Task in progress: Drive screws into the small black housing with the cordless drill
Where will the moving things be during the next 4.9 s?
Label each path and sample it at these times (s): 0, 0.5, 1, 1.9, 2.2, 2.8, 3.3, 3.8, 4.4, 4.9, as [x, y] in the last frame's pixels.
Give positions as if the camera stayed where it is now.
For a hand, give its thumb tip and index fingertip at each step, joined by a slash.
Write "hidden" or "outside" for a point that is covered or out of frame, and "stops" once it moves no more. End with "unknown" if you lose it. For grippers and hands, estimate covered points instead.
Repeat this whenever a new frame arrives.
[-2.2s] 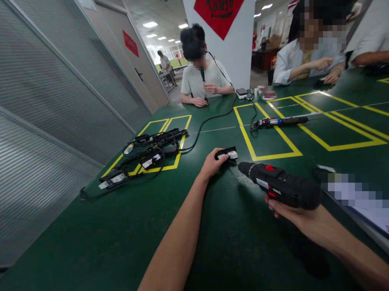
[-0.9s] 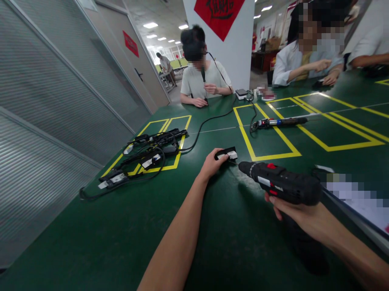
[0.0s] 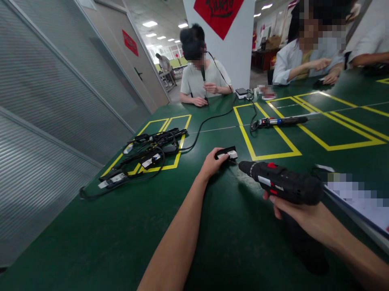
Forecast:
right hand: [273, 195]/[269, 204] [273, 196]/[269, 204] [273, 196]/[269, 203] [271, 195]/[277, 212] [271, 197]/[274, 211] [270, 196]/[274, 210] [272, 196]/[280, 215] [271, 196]/[277, 212] [271, 196]/[277, 214] [272, 197]/[283, 217]

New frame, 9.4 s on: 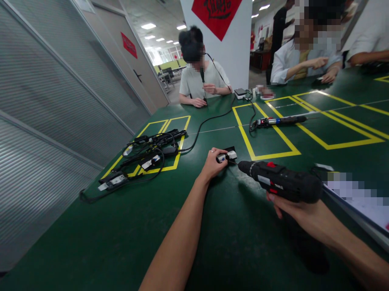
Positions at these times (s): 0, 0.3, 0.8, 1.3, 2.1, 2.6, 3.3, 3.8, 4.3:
right hand: [272, 195]/[283, 215] [271, 194]/[282, 215] [271, 193]/[284, 215] [271, 194]/[284, 216] [271, 195]/[283, 216] [273, 194]/[284, 216] [271, 194]/[276, 212] [271, 193]/[276, 213] [271, 192]/[271, 206]

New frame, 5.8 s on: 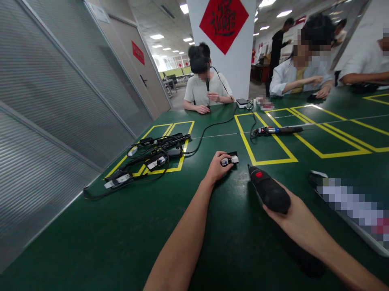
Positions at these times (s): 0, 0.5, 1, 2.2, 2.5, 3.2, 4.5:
black and red cordless drill: [278, 202] [268, 200] [253, 201] [260, 212] stops
tiny flat black piece: hidden hidden hidden [226, 162] [228, 163] hidden [157, 191]
left hand: [232, 165]/[232, 159] [233, 167]/[232, 159] [231, 166]/[231, 159] [230, 166]/[231, 158] [230, 166]/[231, 158] [180, 179]/[180, 174] [227, 164]/[231, 157]
right hand: [268, 205]/[266, 179] [261, 203]/[260, 174] [252, 209]/[253, 179] unknown

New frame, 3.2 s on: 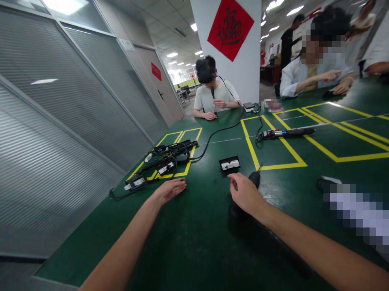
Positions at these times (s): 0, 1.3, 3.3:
small black housing: [230, 165] [231, 165] [103, 227]
left hand: [186, 183]/[186, 178] [230, 169]/[233, 161] [167, 191]/[159, 179]
right hand: [227, 182]/[227, 176] [227, 182]/[227, 177] [240, 174]/[234, 169]

